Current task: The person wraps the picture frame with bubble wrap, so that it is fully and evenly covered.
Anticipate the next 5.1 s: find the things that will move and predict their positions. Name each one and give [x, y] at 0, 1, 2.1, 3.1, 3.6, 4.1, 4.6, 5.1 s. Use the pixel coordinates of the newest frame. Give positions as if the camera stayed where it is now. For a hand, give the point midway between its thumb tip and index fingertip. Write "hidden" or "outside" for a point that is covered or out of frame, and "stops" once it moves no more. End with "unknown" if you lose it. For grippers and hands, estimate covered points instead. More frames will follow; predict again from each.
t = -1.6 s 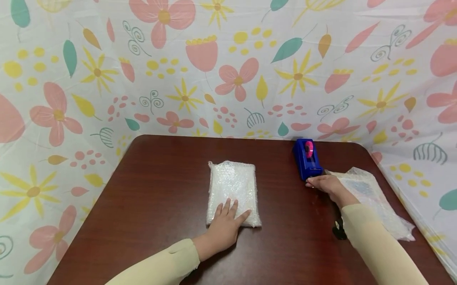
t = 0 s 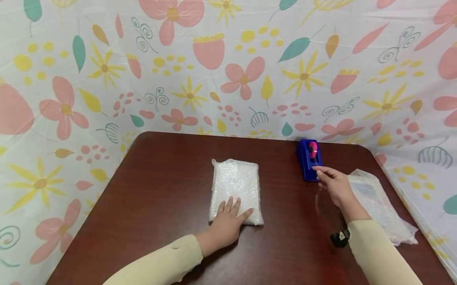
strip of clear tape: [317, 196] [276, 191] [232, 188] [227, 187] [227, 187] [228, 188] [231, 189] [232, 190]
right hand: [321, 169] [270, 176] [229, 182] [224, 182] [223, 184] [224, 183] [241, 188] [247, 191]

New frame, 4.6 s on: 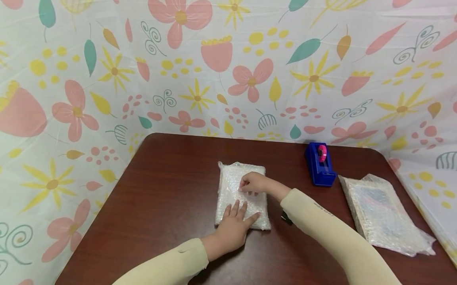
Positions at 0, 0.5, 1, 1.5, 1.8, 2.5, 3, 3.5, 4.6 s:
strip of clear tape: [238, 192] [239, 193] [239, 194] [241, 193] [241, 194] [241, 196] [243, 197] [243, 196] [246, 198]
left hand: [260, 221] [261, 221] [260, 221] [261, 220] [261, 216] [257, 216] [257, 215] [255, 214] [262, 215]
right hand: [248, 191] [254, 195] [256, 196] [256, 194] [258, 196] [262, 201] [263, 202] [263, 203] [270, 204]

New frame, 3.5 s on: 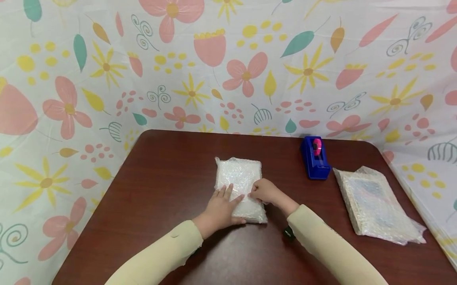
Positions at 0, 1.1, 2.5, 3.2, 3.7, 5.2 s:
right hand: [260, 197] [267, 198] [271, 200] [270, 204] [267, 199] [267, 201]

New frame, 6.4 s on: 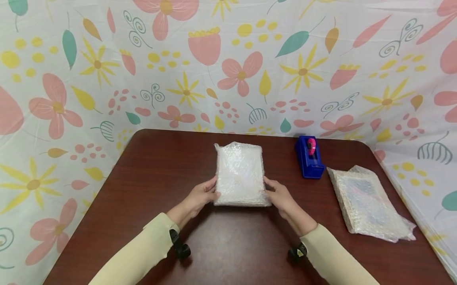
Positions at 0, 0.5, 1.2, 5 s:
white bubble-wrapped picture frame: [241, 174] [250, 166] [272, 160] [377, 198]
left hand: [227, 186] [236, 178] [257, 172] [366, 219]
right hand: [270, 185] [281, 177] [306, 171] unknown

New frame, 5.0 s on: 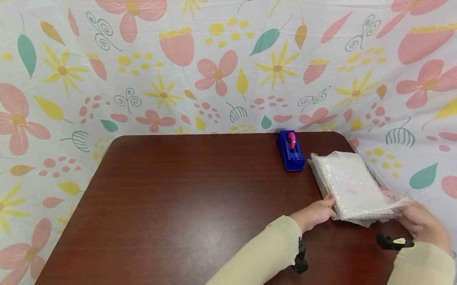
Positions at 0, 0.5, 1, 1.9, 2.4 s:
left hand: [344, 205] [345, 205] [330, 195] [270, 195] [239, 197]

